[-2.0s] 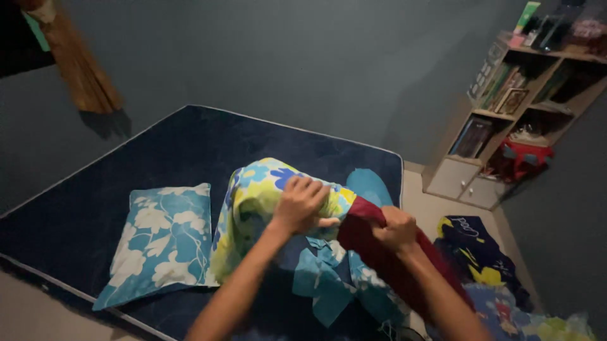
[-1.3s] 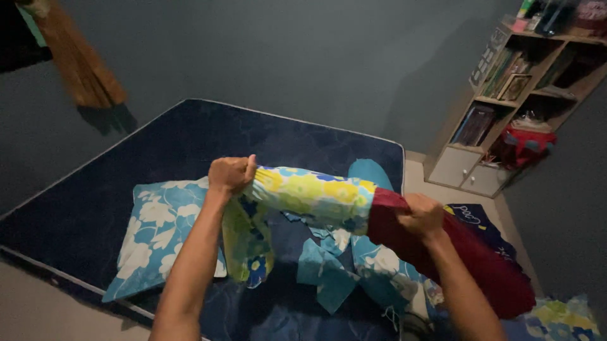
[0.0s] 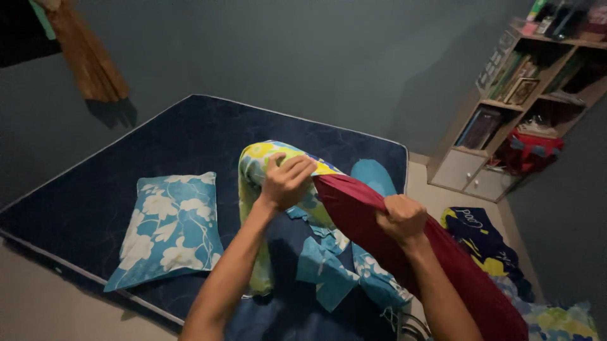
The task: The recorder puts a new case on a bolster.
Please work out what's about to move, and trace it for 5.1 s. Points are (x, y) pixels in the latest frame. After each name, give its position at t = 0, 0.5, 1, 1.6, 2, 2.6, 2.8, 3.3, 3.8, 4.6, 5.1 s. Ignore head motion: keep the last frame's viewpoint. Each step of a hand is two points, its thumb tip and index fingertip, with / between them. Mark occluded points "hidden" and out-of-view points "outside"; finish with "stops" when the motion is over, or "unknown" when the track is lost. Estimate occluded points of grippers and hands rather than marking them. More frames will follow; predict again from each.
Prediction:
dark red bolster: (408, 251) (418, 257) (387, 250) (380, 237) (380, 263) (364, 247) (385, 240) (379, 242) (362, 245) (202, 281) (216, 258)
yellow and blue floral bolster case: (261, 180) (272, 213) (243, 216) (290, 202) (311, 207) (284, 211) (257, 228) (248, 255) (248, 255) (248, 255) (242, 218)
left hand: (313, 178)/(317, 167) (277, 174)/(269, 183) (225, 158)/(222, 172) (296, 164)/(291, 148) (354, 175)/(351, 178) (278, 133)/(278, 148) (238, 125)/(240, 138) (343, 217)/(338, 175) (303, 220)/(306, 208) (171, 290)/(164, 290) (221, 272)/(184, 257)
right hand: (382, 203)/(391, 210) (369, 212)/(382, 220) (391, 223)/(400, 228) (419, 222)/(416, 235) (387, 210)/(387, 198) (423, 208)/(418, 209) (450, 207)/(437, 212) (436, 221)/(427, 229) (358, 287)/(381, 268) (252, 287)/(253, 258) (259, 232)/(261, 226)

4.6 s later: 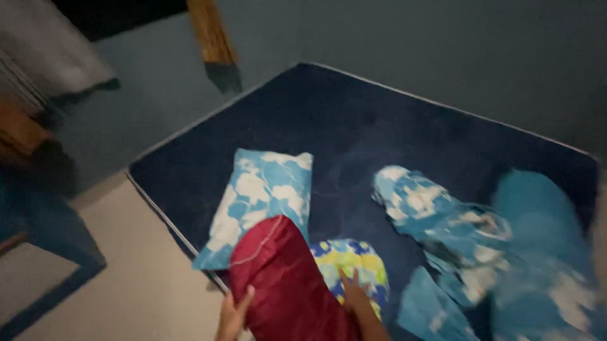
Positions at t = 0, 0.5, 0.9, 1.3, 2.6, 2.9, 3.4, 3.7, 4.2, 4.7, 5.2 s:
dark red bolster: (285, 294) (312, 276) (323, 276) (336, 274) (348, 277) stops
yellow and blue floral bolster case: (353, 270) (341, 228) (273, 180) (271, 196) stops
turquoise drawstring bolster case: (432, 311) (432, 311) (432, 311) (432, 311) (446, 252) (407, 283) (399, 286) (393, 283) (409, 219) (394, 236) (379, 216)
left hand: (251, 289)/(246, 282) (305, 278)/(269, 250) (312, 272)/(296, 238) (326, 264)/(320, 234) (382, 298)/(370, 279) (382, 300)/(372, 285) (372, 307)/(361, 286) (378, 292)/(363, 276) (380, 294)/(381, 290) (371, 250)/(361, 235) (354, 226)/(347, 221)
right hand: (336, 304)/(341, 268) (354, 240)/(358, 233) (306, 219)/(321, 191) (351, 275)/(372, 266) (427, 273)/(438, 263) (407, 321)/(413, 306) (396, 313)/(398, 305) (390, 290)/(389, 293) (420, 188)/(420, 194) (370, 243)/(370, 245) (355, 220)/(356, 221)

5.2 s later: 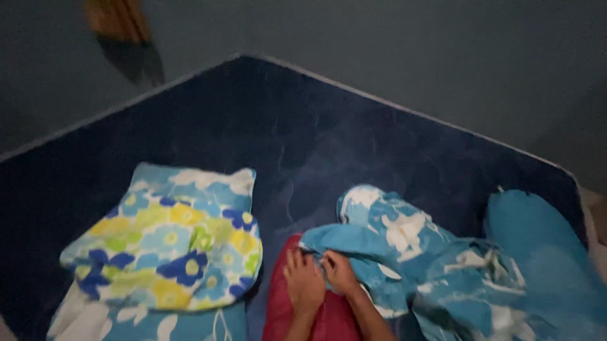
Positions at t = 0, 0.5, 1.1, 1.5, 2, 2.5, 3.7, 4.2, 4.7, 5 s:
turquoise drawstring bolster case: (356, 256) (336, 233) (329, 240) (323, 244) (325, 239) (349, 239) (339, 222) (347, 230) (337, 233) (343, 229)
left hand: (321, 269)/(310, 261) (311, 266)/(299, 268) (305, 252)/(298, 249) (279, 254)/(278, 248) (320, 260)/(316, 243) (313, 259)/(316, 251) (235, 165)/(214, 159) (326, 254)/(329, 241) (300, 266)/(303, 251) (314, 269)/(310, 250)
right hand: (321, 257)/(322, 258) (306, 229)/(307, 230) (328, 229)/(324, 229) (343, 241)/(345, 232) (347, 232)/(346, 230) (392, 266)/(390, 263) (411, 265)/(402, 254) (393, 266)/(395, 258) (392, 263)/(396, 249) (392, 267)/(396, 242)

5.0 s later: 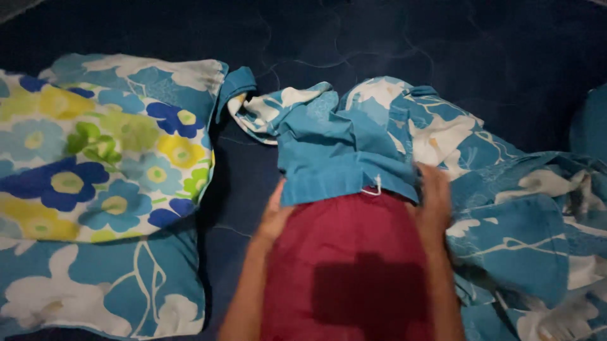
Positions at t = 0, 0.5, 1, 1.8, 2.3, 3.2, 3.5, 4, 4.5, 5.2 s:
dark red bolster: (346, 275) (346, 275) (346, 275) (346, 275) (353, 270) (343, 254) (349, 292) (351, 327) (333, 317) outside
turquoise drawstring bolster case: (332, 147) (327, 146) (330, 148) (335, 158) (336, 173) (330, 163) (323, 185) (326, 201) (300, 204) (288, 264)
left hand: (296, 200)/(292, 176) (291, 183)/(289, 169) (297, 190)/(299, 174) (285, 202)/(290, 196) (302, 244)/(300, 206) (289, 220)/(288, 209) (292, 244)/(289, 232) (314, 311)/(302, 266) (276, 273)/(271, 273) outside
right hand: (402, 200)/(412, 165) (408, 181)/(414, 172) (404, 197)/(395, 181) (415, 218)/(407, 206) (413, 232)/(411, 216) (392, 221)/(392, 216) (405, 253)/(401, 243) (400, 255)/(400, 259) (380, 245)/(375, 239) (383, 340)/(369, 337)

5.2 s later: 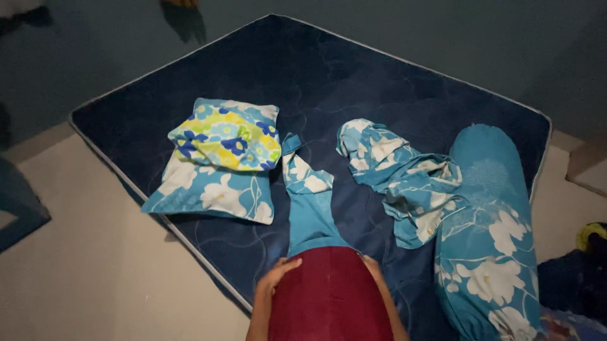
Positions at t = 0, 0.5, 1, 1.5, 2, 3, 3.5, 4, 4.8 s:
dark red bolster: (330, 298) (339, 313) outside outside outside outside outside (332, 282) (323, 230)
turquoise drawstring bolster case: (310, 207) (321, 217) (334, 250) (328, 288) (323, 305) (325, 293) (330, 283) (328, 221) (317, 190)
left hand: (301, 260)/(289, 257) (291, 256)/(287, 242) (283, 304)/(281, 274) outside outside outside/(289, 338) outside (278, 222)/(271, 221) (260, 222)/(250, 215)
right hand: (358, 252)/(351, 255) (389, 246)/(387, 236) (417, 270)/(408, 276) (409, 339)/(416, 334) outside outside (378, 334)/(379, 322) (385, 258)/(389, 243) (377, 225)/(379, 208)

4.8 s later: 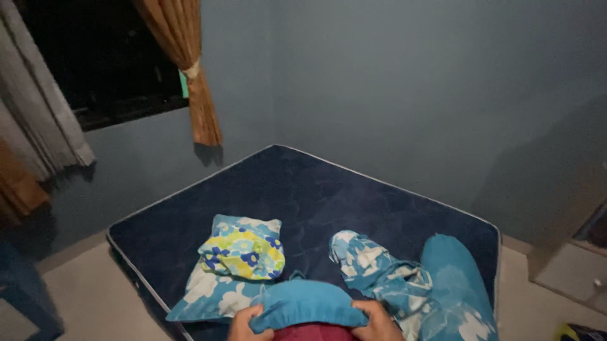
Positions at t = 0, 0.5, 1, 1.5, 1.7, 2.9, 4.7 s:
dark red bolster: (313, 333) outside outside (298, 290) (289, 258) (280, 254) (294, 328)
turquoise drawstring bolster case: (308, 301) (288, 316) (270, 299) outside (270, 337) outside outside
left hand: (267, 328)/(260, 323) outside (222, 325)/(214, 330) (256, 291)/(245, 267) (243, 249)/(229, 236) (304, 290)/(314, 277) outside
right hand: (351, 328)/(351, 314) (345, 335)/(353, 330) (329, 321)/(334, 311) (333, 244)/(343, 244) (332, 236)/(340, 232) (328, 241)/(320, 225) (518, 143)/(484, 144)

